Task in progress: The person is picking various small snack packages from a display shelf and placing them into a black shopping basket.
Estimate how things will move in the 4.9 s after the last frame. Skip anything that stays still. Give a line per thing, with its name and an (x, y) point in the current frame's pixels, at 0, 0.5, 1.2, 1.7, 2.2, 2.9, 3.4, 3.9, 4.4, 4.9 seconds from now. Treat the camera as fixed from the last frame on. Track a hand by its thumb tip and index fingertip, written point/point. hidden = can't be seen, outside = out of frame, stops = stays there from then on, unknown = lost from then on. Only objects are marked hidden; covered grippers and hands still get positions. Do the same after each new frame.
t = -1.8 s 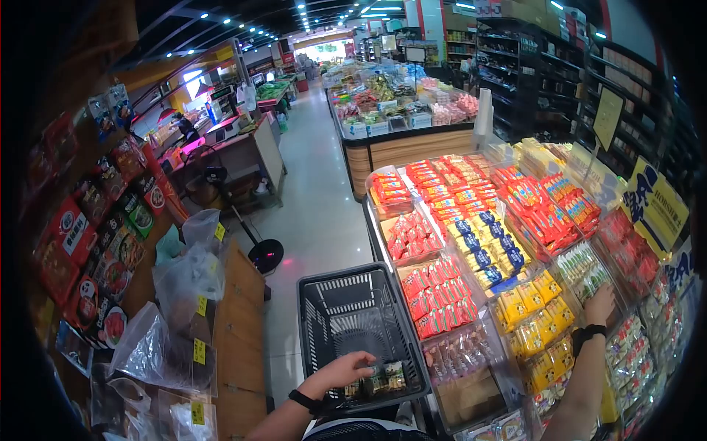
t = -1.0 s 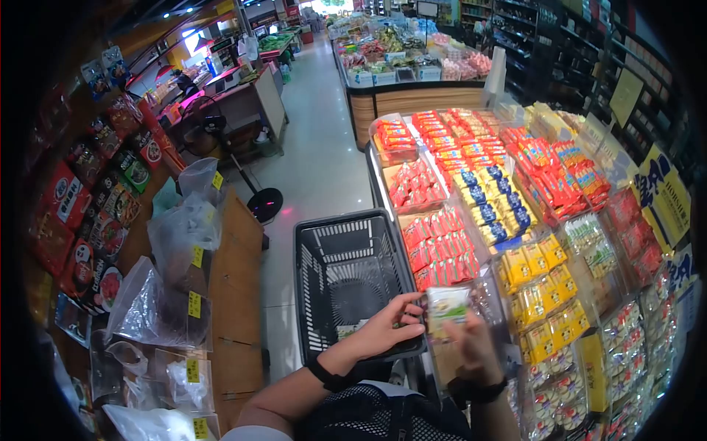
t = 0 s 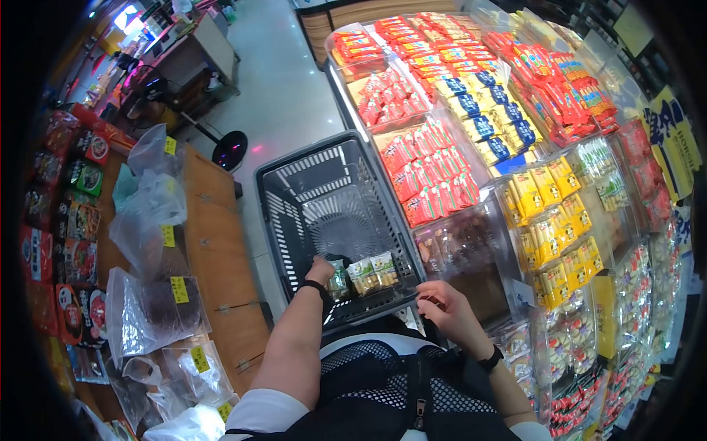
green and white snack packet: hidden (623, 187) (613, 187) (618, 197) (619, 257) (460, 297) (340, 245) (342, 279) hidden hidden
left hand: (331, 270)/(317, 259) (336, 275)/(339, 261) (340, 279)/(331, 260) (341, 251)/(340, 235) (453, 279)/(460, 258) (443, 296)/(449, 270) (336, 242)/(333, 232) (337, 287)/(336, 267) (337, 262)/(333, 249) (341, 261)/(333, 240)
right hand: (421, 304)/(420, 291) (477, 271)/(479, 259) (618, 196)/(625, 189) (623, 204)/(624, 200) (608, 274)/(605, 260) (450, 314)/(456, 293) (463, 315)/(463, 301) (476, 300)/(479, 286) (632, 199)/(639, 194) (620, 201)/(619, 198)

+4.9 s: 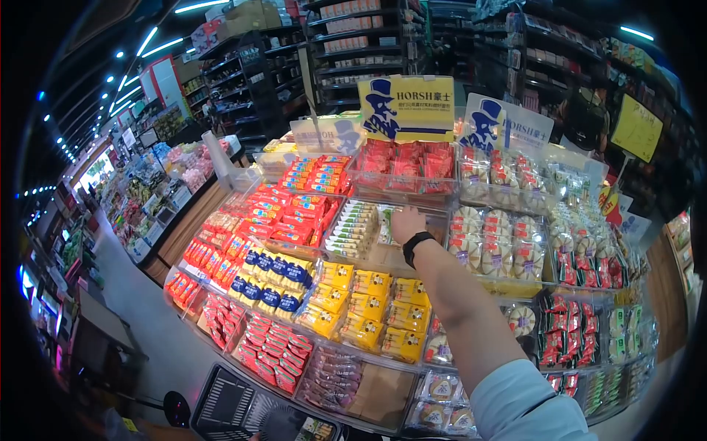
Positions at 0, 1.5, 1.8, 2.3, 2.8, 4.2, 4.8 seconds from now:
green and white snack packet: (388, 226) (388, 219) (387, 219) (389, 221) (327, 324) outside outside
left hand: outside/(258, 435) (269, 432)/(259, 426) (268, 436)/(258, 430) (271, 436)/(263, 432) (297, 404)/(271, 378) outside outside/(295, 440)
right hand: (398, 223)/(399, 220) (401, 215)/(399, 211) (396, 216)/(395, 209) (397, 224)/(397, 210) (340, 330)/(333, 323) (327, 429)/(324, 413) (324, 405)/(319, 383)

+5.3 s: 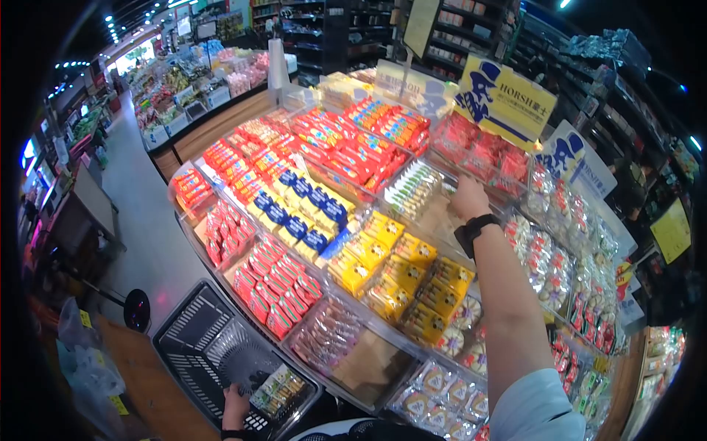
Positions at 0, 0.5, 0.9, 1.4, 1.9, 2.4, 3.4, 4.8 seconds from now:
small bunch of green and white snack packets: (451, 185) (451, 187) (427, 201) (428, 211) (394, 258) (319, 371) (240, 354) (262, 357)
left hand: (248, 397)/(238, 385) (238, 384)/(230, 374) (234, 370)/(227, 361) (238, 379)/(230, 369) (316, 360)/(311, 333) (306, 384)/(314, 364) (237, 351)/(234, 345) (236, 369)/(230, 361)
right hand: (454, 190)/(459, 181) (457, 182)/(452, 179) (419, 211)/(424, 206) (421, 214)/(427, 211) (421, 281)/(420, 282) (345, 393)/(353, 383) (307, 381)/(301, 346) (406, 204)/(412, 195)

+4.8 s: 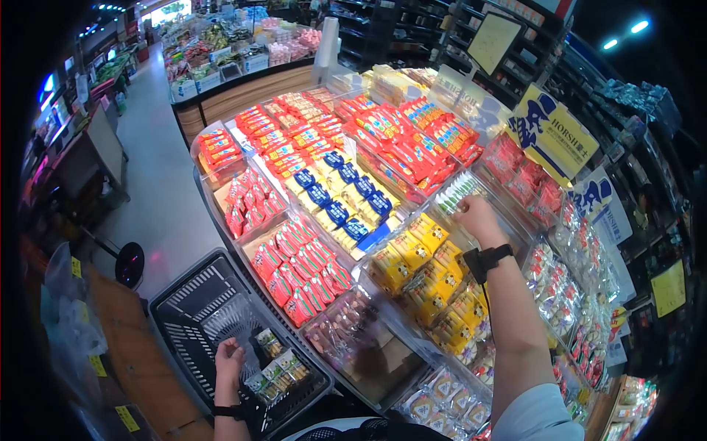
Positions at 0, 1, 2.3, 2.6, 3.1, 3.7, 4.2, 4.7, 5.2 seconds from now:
green and white snack packet: (454, 205) (288, 346) (270, 345) (260, 353) stops
green and white snack packet: hidden hidden hidden hidden (464, 205) (459, 206) (471, 198) (294, 356) (227, 342)
left hand: (241, 351)/(235, 340) (296, 356)/(295, 339) (250, 349)/(247, 341) (250, 352)/(249, 344) (252, 364)/(243, 349) (263, 388)/(257, 375) (269, 379)/(264, 367) (302, 368)/(286, 340) (232, 346)/(217, 339)
right hand: (456, 213)/(462, 206) (304, 360)/(301, 346) (329, 359)/(328, 347) (342, 358)/(338, 342) (471, 214)/(476, 202) (466, 213)/(471, 203) (474, 212)/(474, 213) (310, 374)/(306, 361) (336, 385)/(333, 383)

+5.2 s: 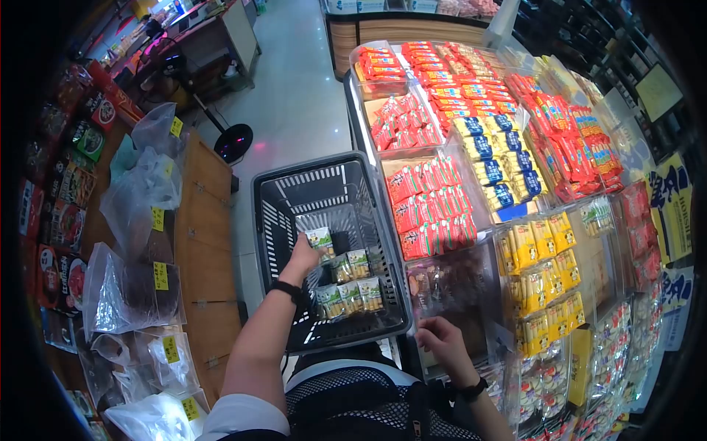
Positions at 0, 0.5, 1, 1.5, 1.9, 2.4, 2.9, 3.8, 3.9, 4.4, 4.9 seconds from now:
green and white snack packet: (319, 244) (323, 268) (322, 269) (332, 272) hidden hidden hidden hidden hidden hidden hidden
green and white snack packet: hidden hidden (597, 219) (597, 219) (595, 220) (594, 223) (565, 267) (350, 253) (349, 251) hidden hidden
left hand: (323, 250)/(310, 237) (327, 275)/(315, 254) (321, 273)/(314, 249) (334, 267)/(333, 247) (331, 274)/(332, 262) (335, 276)/(335, 264) (388, 287)/(393, 271) (354, 257)/(342, 243) (350, 253)/(338, 239) (347, 259)/(345, 249) (344, 206)/(341, 198)
right hand: (419, 334)/(417, 330) (418, 323)/(417, 314) (451, 311)/(453, 298) (602, 236)/(611, 227) (601, 230)/(604, 226) (596, 233)/(598, 230) (562, 291)/(556, 286) (425, 345)/(424, 336) (421, 345)/(419, 337) (429, 358)/(428, 350) (471, 391)/(468, 379)

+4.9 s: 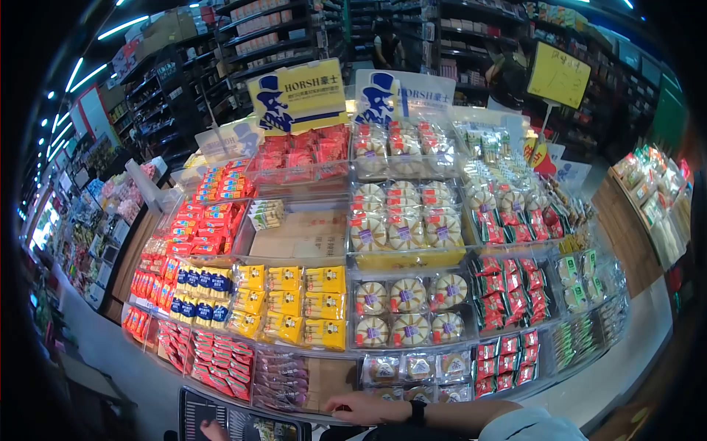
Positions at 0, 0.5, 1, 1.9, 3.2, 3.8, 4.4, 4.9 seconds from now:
green and white snack packet: (265, 217) (265, 217) (265, 217) (261, 222) (256, 257) (285, 388) (255, 428) (266, 438)
left hand: (212, 416)/(208, 415) (291, 382)/(286, 375) (295, 397)/(298, 392) (289, 386)/(293, 382) (282, 385)/(276, 374) (272, 399)/(260, 381) (248, 432)/(241, 423) (258, 437)/(253, 436)
right hand: (333, 417)/(328, 412) (323, 278)/(321, 265) (270, 223)/(270, 220) (260, 227)/(260, 229) (259, 266)/(255, 256) (297, 386)/(288, 386) (298, 435)/(290, 418) (320, 427)/(315, 418)

